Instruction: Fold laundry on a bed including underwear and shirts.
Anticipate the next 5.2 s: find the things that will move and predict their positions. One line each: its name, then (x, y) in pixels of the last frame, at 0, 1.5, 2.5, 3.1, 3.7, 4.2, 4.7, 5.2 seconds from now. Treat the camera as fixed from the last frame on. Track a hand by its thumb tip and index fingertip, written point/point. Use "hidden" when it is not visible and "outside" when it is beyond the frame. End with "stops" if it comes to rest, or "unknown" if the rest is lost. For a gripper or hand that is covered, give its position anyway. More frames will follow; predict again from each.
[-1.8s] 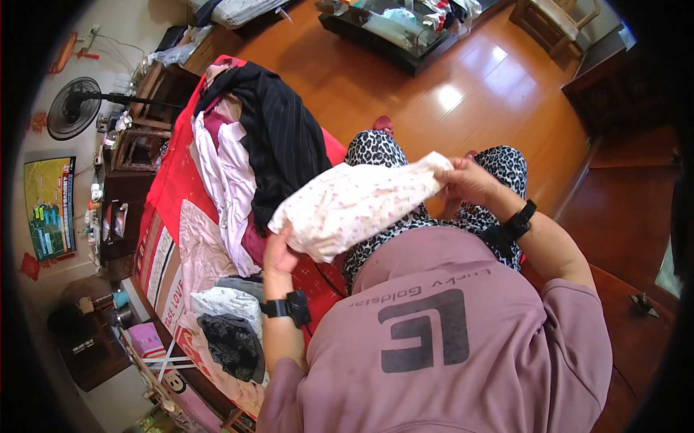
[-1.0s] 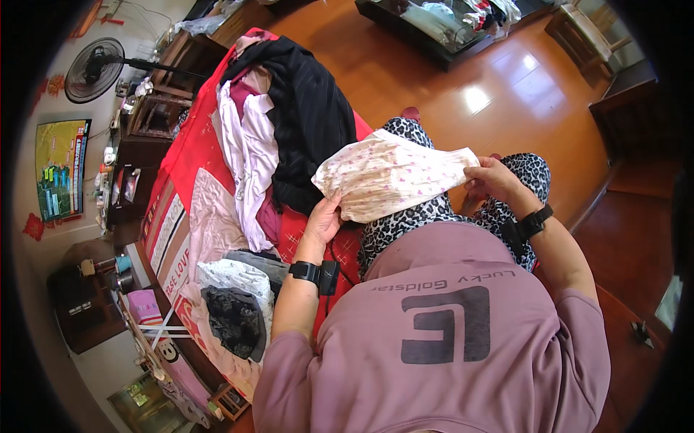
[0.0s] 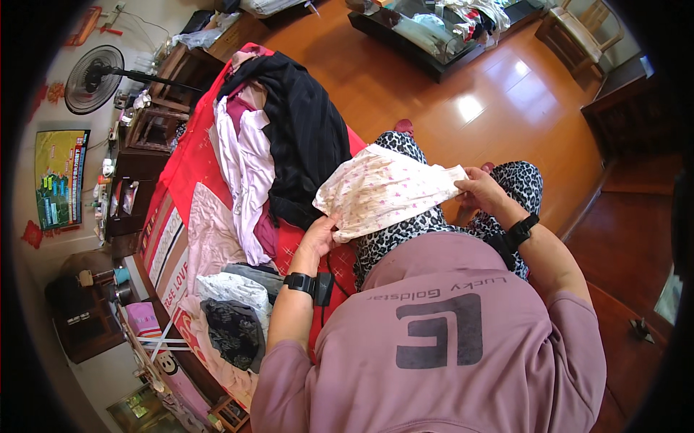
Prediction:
white floral underwear: (383, 189) (385, 191) (382, 201) (372, 209) (359, 95) (370, 181) (367, 192) (381, 195)
left hand: (341, 208)/(343, 204) (329, 194)/(316, 189) (365, 179)/(379, 157) (348, 276)/(354, 261) (253, 141)/(226, 109) (317, 228)/(314, 224) (316, 236)/(321, 228) (339, 167)/(336, 157)
right hand: (455, 175)/(453, 176) (463, 169)/(463, 167) (443, 185)/(430, 176) (419, 200)/(400, 182) (478, 60)/(473, 43) (417, 232)/(414, 224) (418, 231)/(405, 230) (424, 126)/(426, 119)

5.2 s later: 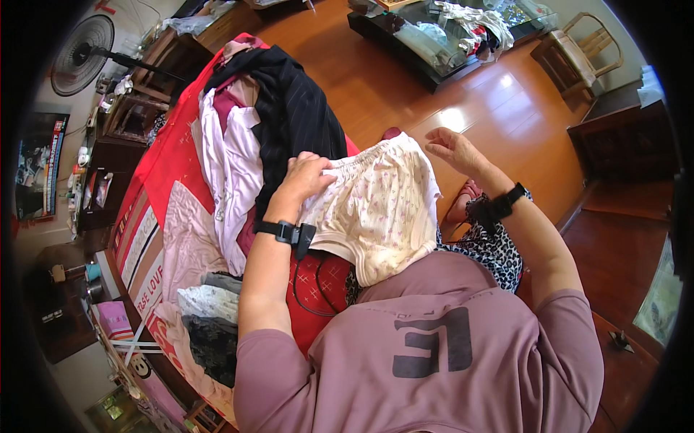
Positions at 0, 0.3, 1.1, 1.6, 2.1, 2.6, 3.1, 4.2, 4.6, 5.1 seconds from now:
white floral underwear: (374, 208) (369, 210) (373, 204) (379, 210) (368, 208) (355, 192) (354, 192) (352, 193) stops
left hand: (332, 176)/(329, 166) (317, 167)/(310, 167) (368, 232)/(362, 228) (389, 209)/(378, 178) (375, 287)/(382, 252) (344, 216)/(351, 206) (346, 203)/(349, 202) (310, 216)/(307, 219) (298, 216)/(298, 220) (298, 216)/(299, 219)
right hand: (427, 143)/(428, 134) (408, 137)/(413, 147) (433, 260)/(433, 246) (438, 251)/(439, 249) (442, 253)/(431, 246) (386, 178)/(383, 168) (403, 177)/(393, 156) (361, 238)/(350, 212) (357, 191)/(348, 172) (359, 160)/(361, 157)

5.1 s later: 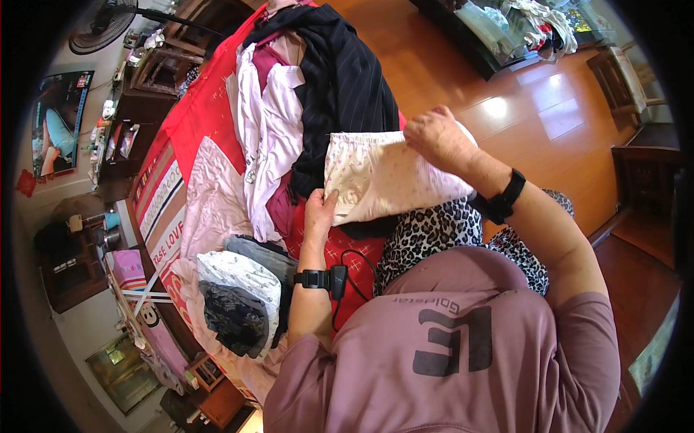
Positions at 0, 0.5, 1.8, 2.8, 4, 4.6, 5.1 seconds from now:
white floral underwear: (394, 175) (396, 168) (439, 157) (410, 160) (443, 189) (436, 184) (431, 205)
left hand: (336, 187)/(336, 190) (334, 187)/(337, 190) (444, 178)/(443, 153) (395, 122)/(391, 124) (401, 198)/(397, 202) (405, 193)/(405, 184) (402, 175)/(411, 186)
right hand: (413, 140)/(416, 137) (397, 214)/(381, 178) (485, 138)/(480, 142) (422, 199)/(411, 178) (464, 170)/(468, 163) (478, 160)/(474, 155) (449, 194)/(439, 161)

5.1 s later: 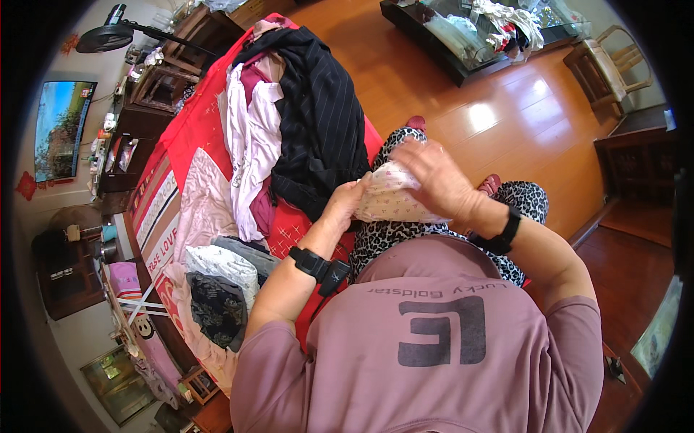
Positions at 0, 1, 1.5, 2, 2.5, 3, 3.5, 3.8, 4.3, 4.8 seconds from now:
white floral underwear: (396, 195) (419, 191) (224, 320) (202, 291) (215, 298) (215, 297) (210, 311) stops
left hand: (371, 172)/(381, 183) (391, 168)/(393, 163) (198, 281)/(198, 256) (178, 308)/(182, 297) (203, 316)/(199, 312) (219, 274)/(197, 270) (205, 246)/(192, 238) (290, 197)/(292, 178) (305, 200)/(308, 176) (318, 187)/(327, 177)
right hand: (411, 183)/(397, 152) (443, 197)/(434, 161) (473, 182)/(469, 176) (477, 185)/(473, 179) (471, 191)/(469, 183) (471, 197)/(469, 189) (471, 197)/(469, 190) (478, 199)/(475, 194) (474, 194)/(471, 184) (470, 198)/(466, 188)

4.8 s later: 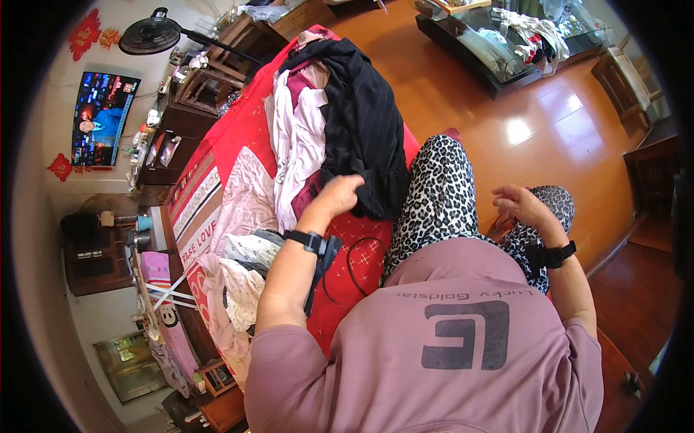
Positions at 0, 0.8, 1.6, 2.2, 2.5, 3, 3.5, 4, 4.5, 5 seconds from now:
black pinstriped trousers: (363, 128) (497, 121) (569, 151) (548, 136) (528, 169) (548, 139) (535, 203) (542, 129) (526, 183) (482, 158)
left hand: (354, 186)/(364, 178) (516, 112)/(548, 78) (596, 281)/(611, 267) (570, 112)/(574, 82) (579, 122)/(584, 121) (550, 119)/(540, 93) (601, 220)/(590, 214) (559, 151)/(553, 107) (579, 252)/(587, 242) (444, 73)/(441, 77)
right hand: (498, 199)/(495, 190) (521, 102)/(506, 77) (571, 83)/(549, 61) (561, 110)/(546, 90) (535, 120)/(522, 91) (561, 131)/(550, 91) (542, 126)/(529, 97) (549, 124)/(530, 99) (490, 110)/(468, 107) (519, 159)/(506, 140)

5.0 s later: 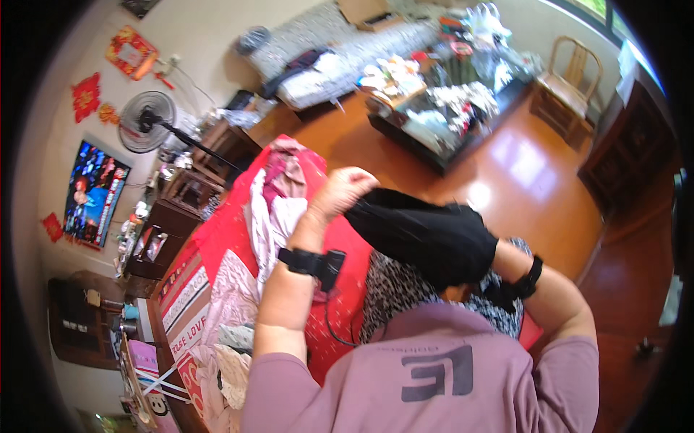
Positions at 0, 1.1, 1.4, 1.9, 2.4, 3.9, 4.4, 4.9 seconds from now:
black pinstriped trousers: (425, 236) (418, 166) (435, 173) (449, 165) (447, 193) (436, 200) (469, 214) (496, 221)
left hand: (378, 177)/(378, 180) (407, 88)/(418, 80) (379, 134)/(376, 123) (444, 195)/(439, 174) (347, 153)/(364, 143) (398, 132)/(410, 117) (479, 149)/(488, 136) (523, 289)/(555, 248)
right hand: (446, 229)/(433, 218) (427, 225)/(426, 195) (442, 120)/(430, 132) (458, 98)/(436, 110) (499, 111)/(484, 112) (505, 154)/(505, 140) (471, 172)/(450, 161) (476, 176)/(465, 160)

